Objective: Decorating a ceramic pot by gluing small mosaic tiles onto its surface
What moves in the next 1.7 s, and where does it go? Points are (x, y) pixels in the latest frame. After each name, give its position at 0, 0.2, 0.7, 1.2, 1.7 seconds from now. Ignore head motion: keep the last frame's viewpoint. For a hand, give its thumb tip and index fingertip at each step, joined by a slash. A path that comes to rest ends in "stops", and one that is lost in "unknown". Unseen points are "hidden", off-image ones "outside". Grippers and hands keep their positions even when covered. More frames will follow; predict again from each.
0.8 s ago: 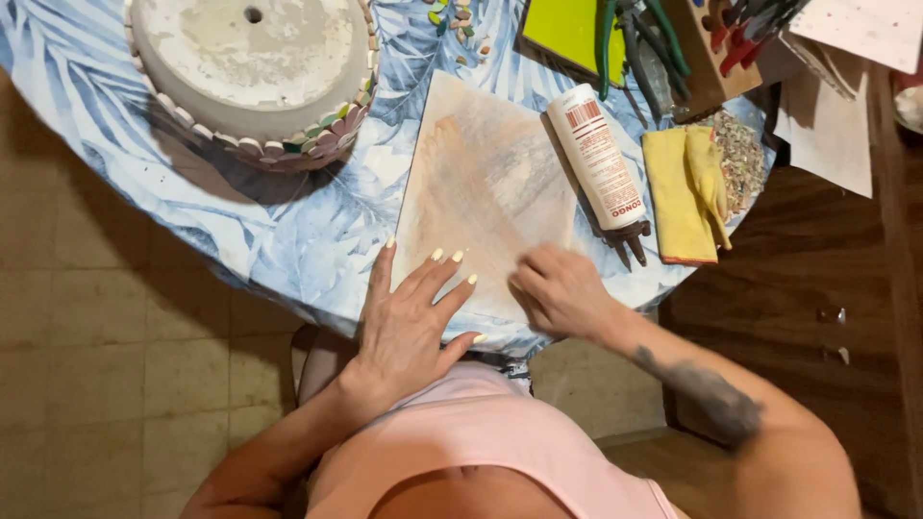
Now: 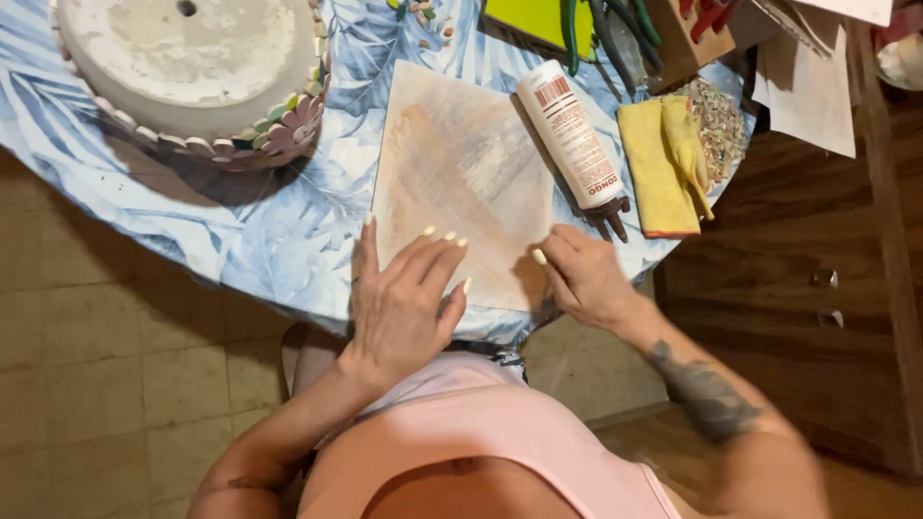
small green mosaic tile: hidden (495, 251) (479, 239) hidden hidden
left hand: (468, 285)/(464, 248) (487, 268)/(493, 231) (473, 246)/(480, 231) (456, 297)/(453, 253) (458, 307)/(452, 255)
right hand: (540, 261)/(543, 262) (506, 247)/(504, 268) (488, 232)/(491, 263) (501, 249)/(511, 249) (448, 219)/(458, 215)

